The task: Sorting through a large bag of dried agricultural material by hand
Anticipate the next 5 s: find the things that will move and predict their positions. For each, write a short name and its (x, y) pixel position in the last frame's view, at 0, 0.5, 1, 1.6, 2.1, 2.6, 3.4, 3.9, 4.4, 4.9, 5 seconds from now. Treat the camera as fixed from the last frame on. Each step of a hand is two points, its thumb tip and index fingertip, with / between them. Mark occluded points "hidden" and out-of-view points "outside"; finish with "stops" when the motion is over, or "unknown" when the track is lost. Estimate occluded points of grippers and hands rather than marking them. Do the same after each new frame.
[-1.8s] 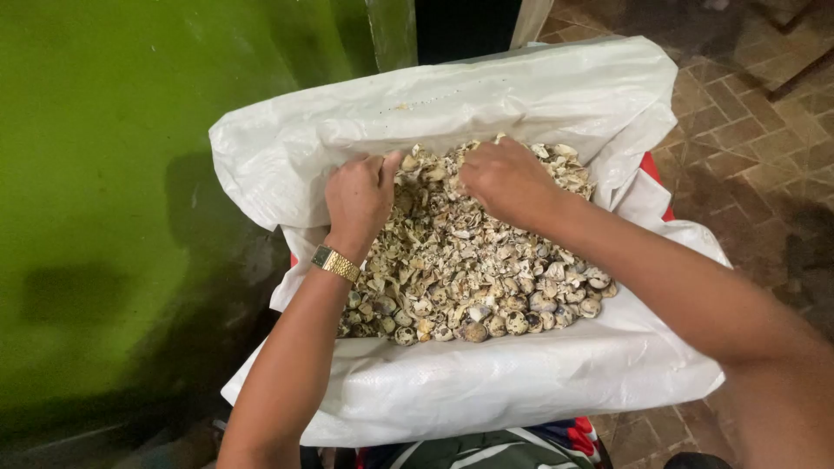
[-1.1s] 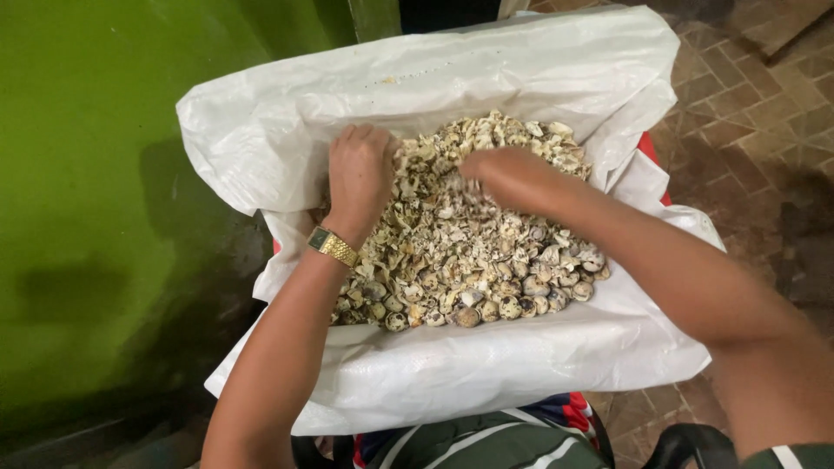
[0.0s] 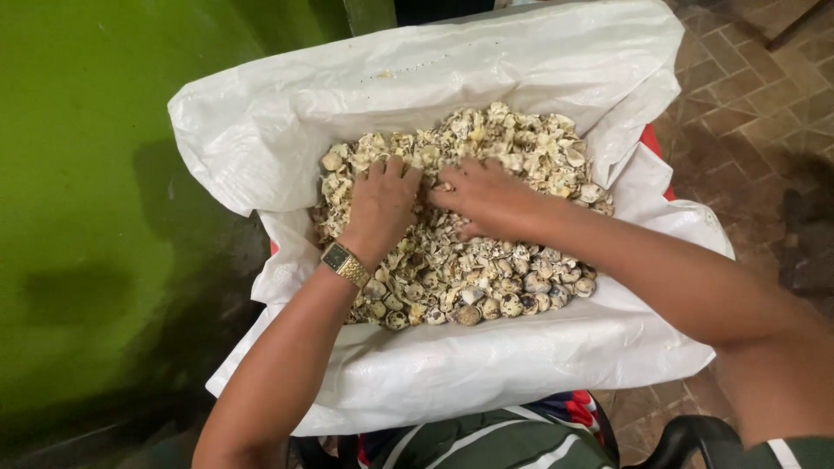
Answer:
handful of speckled eggshells: hidden hidden hidden hidden hidden hidden (462, 161) (476, 153) (478, 158) (478, 146) (477, 146)
left hand: (408, 212)/(406, 183) (392, 157)/(398, 142) (372, 164)/(385, 138) (388, 155)/(386, 141) (404, 173)/(405, 156) (408, 178)/(412, 162) (410, 185)/(413, 169) (405, 188)/(408, 175) (408, 191)/(411, 181) (413, 196)/(415, 188) (419, 195)/(412, 193)
right hand: (462, 233)/(428, 202) (491, 151)/(457, 153) (492, 158)/(448, 155) (459, 198)/(428, 186) (458, 256)/(435, 228) (463, 203)/(434, 205) (473, 169)/(437, 158) (467, 164)/(450, 159) (478, 161)/(465, 158) (467, 155)/(460, 155) (481, 162)/(463, 157)

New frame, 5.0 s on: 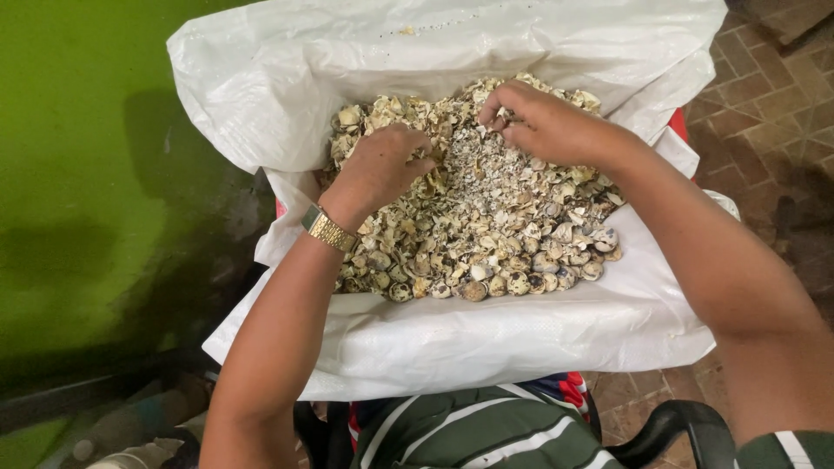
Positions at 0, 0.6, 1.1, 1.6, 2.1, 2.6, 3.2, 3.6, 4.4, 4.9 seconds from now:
handful of speckled eggshells: (502, 119) (499, 131) (495, 139) hidden hidden hidden hidden hidden hidden hidden
left hand: (434, 166)/(427, 164) (433, 167)/(426, 162) (480, 194)/(480, 190) (445, 175)/(446, 186) (434, 144)/(422, 165) (401, 134)/(402, 161) (408, 140)/(407, 158) (449, 142)/(447, 119) (469, 155)/(457, 131) (454, 132)/(455, 134)
right hand: (505, 136)/(486, 129) (490, 140)/(505, 158) (492, 152)/(517, 159) (498, 190)/(489, 181) (476, 174)/(472, 162) (478, 163)/(462, 152) (450, 236)/(439, 230) (474, 133)/(466, 135) (465, 138)/(467, 131) (467, 130)/(464, 126)

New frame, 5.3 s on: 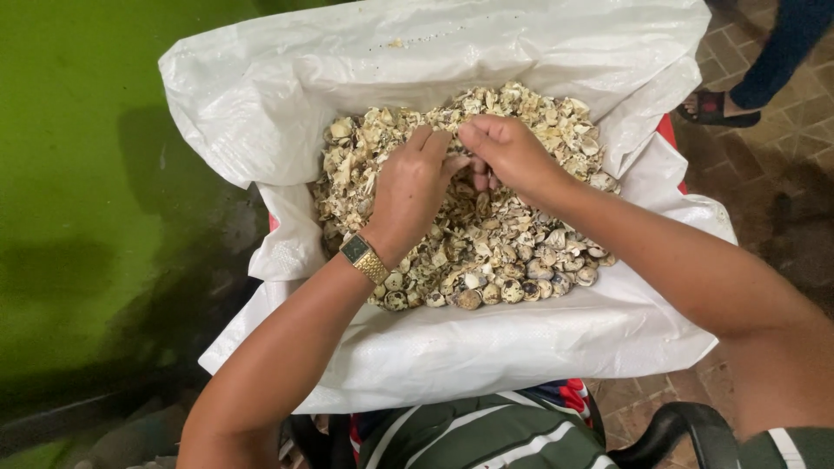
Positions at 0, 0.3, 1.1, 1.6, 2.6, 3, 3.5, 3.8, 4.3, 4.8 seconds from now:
left hand: (462, 150)/(450, 149) (464, 159)/(449, 165) (444, 145)/(444, 166) (454, 157)/(456, 167) (410, 117)/(417, 153) (427, 144)/(438, 139) (453, 152)/(439, 166) (431, 123)/(426, 156) (436, 148)/(435, 159) (424, 145)/(422, 161)
right hand: (461, 132)/(463, 155) (459, 137)/(462, 166) (451, 158)/(447, 141) (467, 131)/(464, 145) (455, 197)/(463, 186) (467, 175)/(462, 183) (460, 154)/(465, 173) (438, 225)/(436, 225) (468, 255)/(458, 244) (446, 239)/(453, 241)

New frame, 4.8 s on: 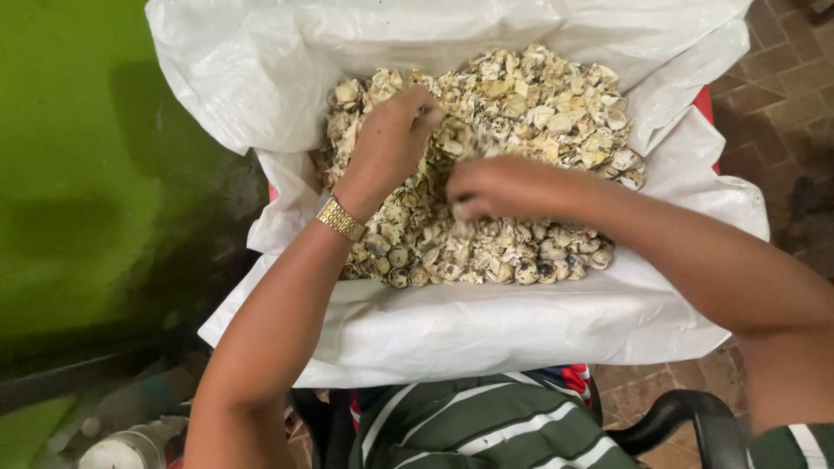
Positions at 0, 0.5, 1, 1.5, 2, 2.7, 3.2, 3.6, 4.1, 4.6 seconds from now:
speckled eggshell piece: (460, 208) (468, 120) (467, 124) (465, 112) (460, 114) hidden hidden hidden hidden hidden
speckled eggshell piece: hidden hidden hidden hidden hidden hidden (464, 187) (475, 121) (465, 116) (459, 123)
left hand: (435, 114)/(432, 130) (480, 145)/(471, 115) (475, 128)/(471, 119) (482, 118)/(479, 101) (447, 105)/(454, 119) (450, 91)/(427, 142) (454, 123)/(462, 118) (445, 103)/(449, 131) (473, 121)/(461, 125) (445, 105)/(462, 147)
right hand: (454, 216)/(462, 217) (484, 117)/(474, 111) (478, 115)/(472, 111) (477, 111)/(473, 114) (462, 128)/(461, 112) (477, 125)/(485, 135) (468, 201)/(463, 189) (485, 133)/(481, 137) (480, 115)/(479, 135) (467, 133)/(464, 127)

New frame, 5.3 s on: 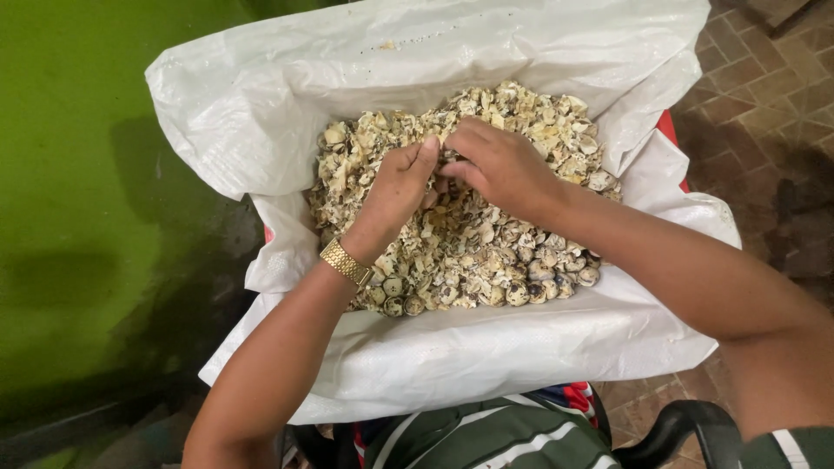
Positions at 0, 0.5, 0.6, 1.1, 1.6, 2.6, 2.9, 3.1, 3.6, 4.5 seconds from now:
speckled eggshell piece: (442, 152) (448, 153) (449, 147) (446, 153) (442, 139) (447, 145) (463, 152) (460, 152) (461, 155) hidden
left hand: (428, 144)/(449, 179) (446, 155)/(454, 165) (444, 146)/(448, 164) (439, 142)/(447, 164) (418, 138)/(439, 144) (415, 147)/(431, 154) (417, 142)/(438, 155) (423, 152)/(441, 159) (429, 150)/(433, 180) (426, 149)/(408, 152)
right hand: (443, 166)/(446, 159) (459, 139)/(443, 143) (458, 142)/(439, 137) (462, 137)/(457, 145) (469, 137)/(457, 138) (471, 143)/(453, 139) (473, 143)/(466, 149) (469, 145)/(467, 154) (474, 153)/(475, 162) (468, 303)/(412, 286)

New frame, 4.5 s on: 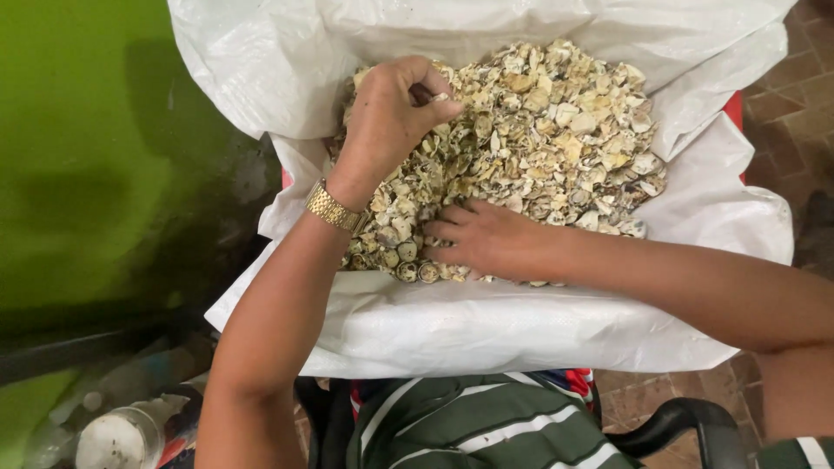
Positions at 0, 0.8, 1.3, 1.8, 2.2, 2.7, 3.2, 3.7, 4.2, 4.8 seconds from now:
left hand: (466, 108)/(446, 109) (475, 108)/(488, 86) (510, 114)/(494, 98) (481, 93)/(481, 147) (486, 109)/(489, 147) (520, 124)/(500, 131) (487, 105)/(481, 136) (498, 114)/(483, 153) (453, 127)/(468, 124) (463, 121)/(464, 125)
right hand: (484, 278)/(428, 254) (491, 118)/(500, 137) (502, 103)/(477, 120) (490, 122)/(489, 123) (503, 97)/(501, 116) (506, 96)/(503, 131) (481, 122)/(476, 104) (507, 116)/(490, 126) (502, 113)/(484, 116) (513, 103)/(512, 121)

